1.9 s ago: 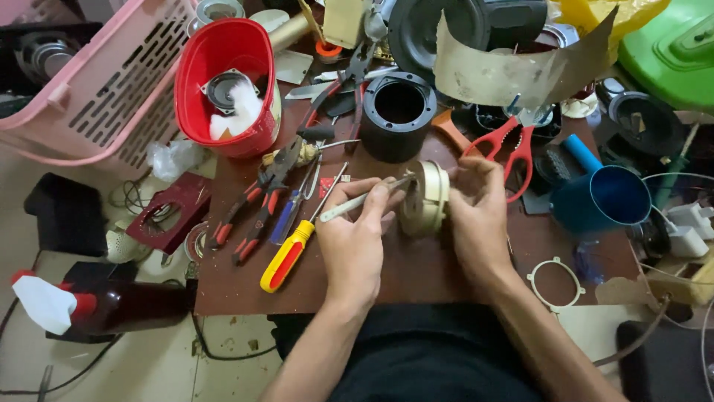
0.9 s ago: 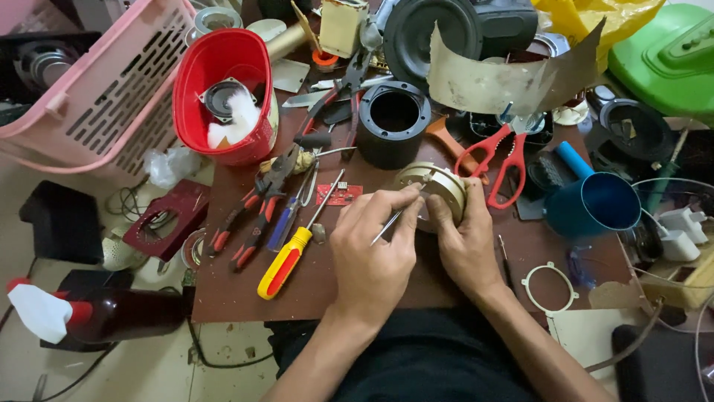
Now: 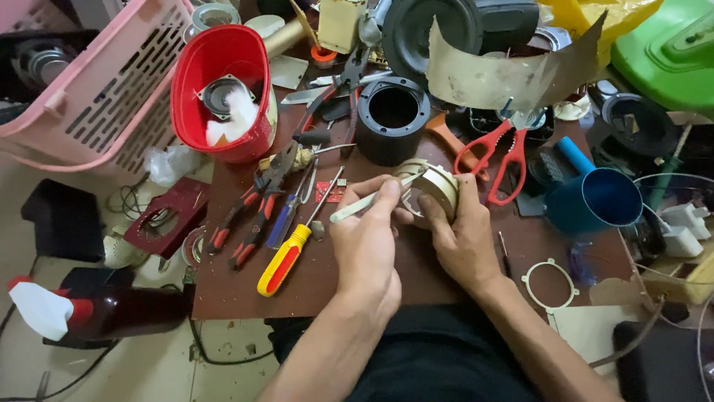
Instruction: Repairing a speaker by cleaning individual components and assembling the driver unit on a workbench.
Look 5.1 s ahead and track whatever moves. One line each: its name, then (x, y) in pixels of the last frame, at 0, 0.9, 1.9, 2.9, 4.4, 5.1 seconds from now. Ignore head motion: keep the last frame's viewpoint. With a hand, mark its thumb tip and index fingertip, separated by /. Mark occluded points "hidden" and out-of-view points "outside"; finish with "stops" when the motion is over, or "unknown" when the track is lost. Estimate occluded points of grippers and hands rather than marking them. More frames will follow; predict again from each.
round beige plastic speaker housing: (428, 190) (433, 189) (425, 213) (432, 222) (441, 208) (428, 208)
metal tweezers: (374, 198) (392, 195) (416, 242) (403, 214) (408, 210) (370, 196)
left hand: (397, 182)/(393, 179) (418, 183)/(413, 173) (442, 219)/(449, 214) (425, 214)/(427, 200) (431, 203)/(431, 203) (388, 189)/(391, 187)
right hand: (425, 197)/(443, 188) (425, 188)/(445, 185) (447, 187)/(437, 200) (465, 193)/(449, 210) (477, 203)/(478, 196) (429, 195)/(444, 168)

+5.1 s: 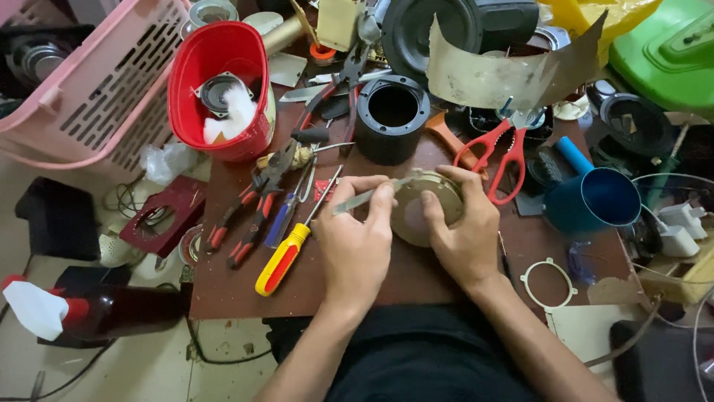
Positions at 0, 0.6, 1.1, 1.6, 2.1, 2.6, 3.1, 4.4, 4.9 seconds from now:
round beige plastic speaker housing: (427, 207) (435, 202) (436, 199) (422, 181) (418, 184) (421, 184) (426, 195) stops
metal tweezers: (369, 194) (355, 201) (355, 194) (376, 202) (351, 181) (411, 238) (410, 226) (398, 225) (395, 216)
left hand: (387, 187)/(390, 185) (368, 197)/(370, 196) (368, 187)/(372, 185) (399, 190)/(402, 190) (369, 174)/(374, 172) (430, 228)/(434, 220) (425, 223)/(425, 218) (415, 209)/(421, 208) (412, 211)/(415, 209)
right hand: (428, 193)/(443, 166) (438, 184)/(460, 161) (445, 190)/(463, 177) (422, 203)/(446, 194) (421, 206)/(441, 198) (431, 213)/(438, 193) (433, 212)/(437, 192) (428, 206)/(440, 189) (422, 207)/(439, 192)

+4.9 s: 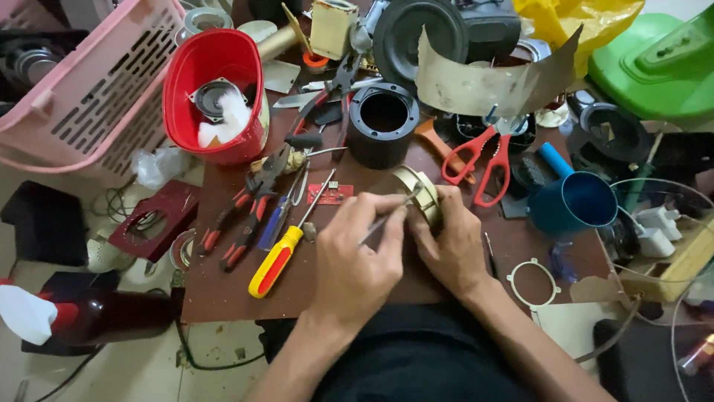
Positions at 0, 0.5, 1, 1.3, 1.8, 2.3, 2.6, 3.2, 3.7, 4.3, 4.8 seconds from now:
round beige plastic speaker housing: (417, 198) (414, 197) (417, 194) (419, 196) (413, 197) (416, 198) (416, 194) (412, 192) (407, 184) (402, 182) (420, 182)
metal tweezers: (386, 217) (375, 218) (377, 206) (386, 222) (395, 213) (387, 215) (391, 223) (387, 218) (353, 207) (340, 200) (373, 213)
left hand: (403, 211)/(406, 209) (396, 209)/(400, 206) (390, 195)/(394, 193) (406, 204)/(409, 201) (415, 202)/(416, 198) (403, 201)/(407, 199) (413, 207)/(417, 204) (409, 207)/(411, 205) (368, 193)/(374, 193) (362, 186)/(368, 185) (395, 203)/(400, 202)
right hand: (412, 209)/(428, 195) (409, 207)/(420, 189) (413, 205)/(426, 189) (420, 208)/(430, 190) (414, 216)/(419, 190) (411, 212)/(418, 189) (416, 211)/(420, 186) (413, 203)/(435, 186) (410, 199)/(430, 184) (413, 201)/(423, 174) (421, 200)/(443, 190)

